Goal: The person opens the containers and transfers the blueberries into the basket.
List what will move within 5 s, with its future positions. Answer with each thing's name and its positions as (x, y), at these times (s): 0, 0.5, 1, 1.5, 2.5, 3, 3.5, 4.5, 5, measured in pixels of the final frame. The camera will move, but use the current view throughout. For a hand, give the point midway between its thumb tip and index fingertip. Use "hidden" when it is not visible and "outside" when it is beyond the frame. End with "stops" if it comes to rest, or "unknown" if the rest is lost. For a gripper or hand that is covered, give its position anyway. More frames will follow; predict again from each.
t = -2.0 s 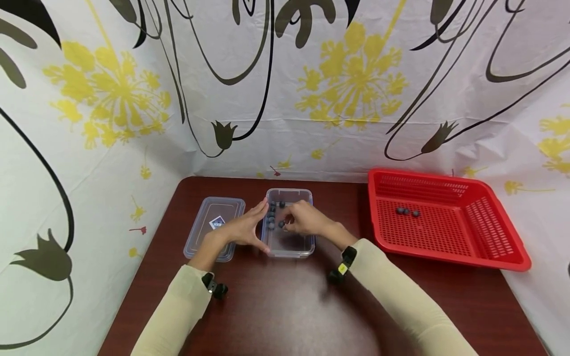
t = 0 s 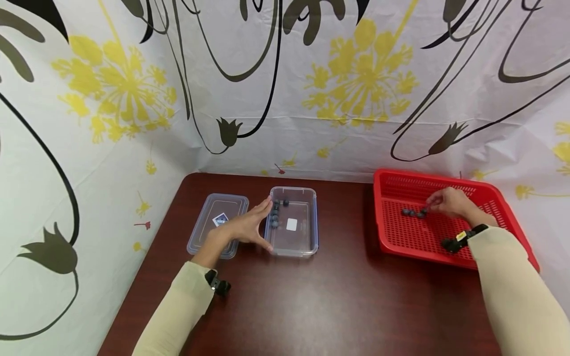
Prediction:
blueberry: (274, 224) (274, 224) (274, 224) (274, 224) (274, 224) (276, 224) (288, 223) (365, 200) (417, 202)
right hand: (433, 208) (393, 187) (331, 199) (295, 214) (281, 225) (281, 225) (291, 227) (370, 202) (422, 204)

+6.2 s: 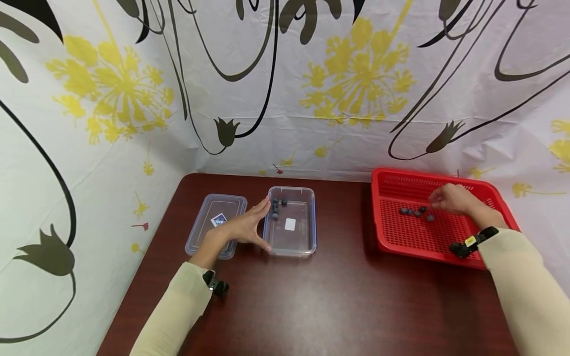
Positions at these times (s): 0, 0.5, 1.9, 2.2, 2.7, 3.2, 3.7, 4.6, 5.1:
blueberry: (275, 216) (275, 216) (275, 216) (275, 216) (277, 215) (294, 205) (344, 192) (423, 197) (427, 210)
right hand: (435, 205) (372, 182) (282, 218) (282, 220) (281, 217) (301, 205) (350, 194) (429, 200) (434, 213)

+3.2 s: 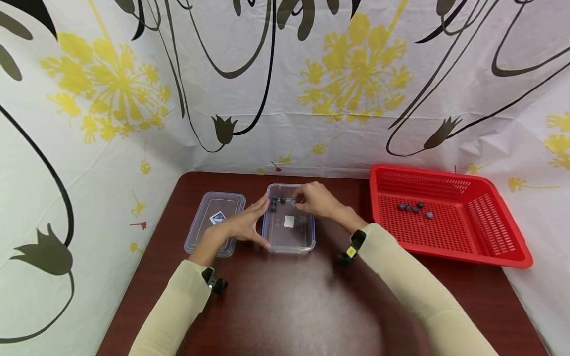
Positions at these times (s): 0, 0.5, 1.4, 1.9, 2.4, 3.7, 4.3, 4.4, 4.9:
blueberry: (293, 203) (343, 189) (421, 193) (425, 206) stops
right hand: (299, 203) (348, 191) (427, 196) (432, 209) (409, 191) (288, 204) (280, 210) stops

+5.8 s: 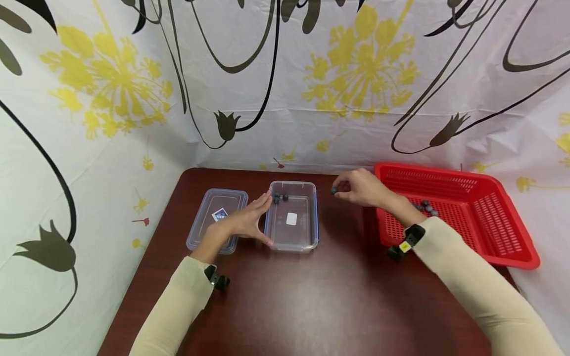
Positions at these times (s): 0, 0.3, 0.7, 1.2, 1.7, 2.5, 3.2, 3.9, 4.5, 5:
blueberry: (334, 190) (373, 188) (408, 196) (428, 206) (427, 212) stops
right hand: (340, 193) (379, 192) (413, 200) (436, 210) (426, 198) (333, 186) (294, 196) (284, 201) (282, 203) (288, 202)

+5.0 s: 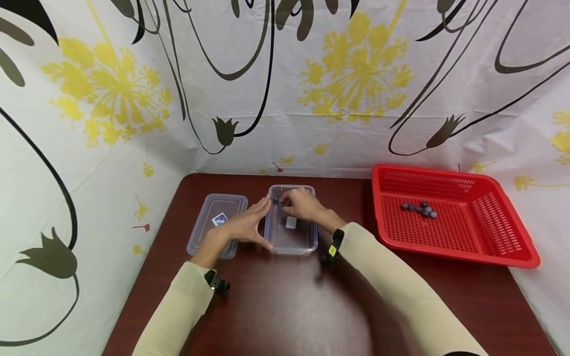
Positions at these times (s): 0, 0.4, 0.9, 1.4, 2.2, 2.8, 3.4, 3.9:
blueberry: (282, 205) (302, 206) (348, 198) (396, 191) (422, 197) (419, 197) stops
right hand: (287, 205) (306, 208) (354, 200) (402, 194) (429, 199) (394, 184) (328, 189) (294, 198)

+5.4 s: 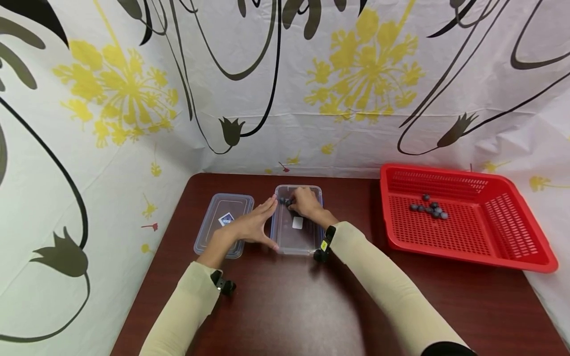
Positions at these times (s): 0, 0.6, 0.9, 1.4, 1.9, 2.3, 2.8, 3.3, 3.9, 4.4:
blueberry: (288, 203) (288, 202) (291, 200) (322, 194) (387, 188) (420, 201) (435, 210) (436, 220) stops
right hand: (294, 204) (294, 204) (298, 201) (327, 196) (392, 192) (425, 205) (442, 214) (409, 197) (334, 198) (298, 204)

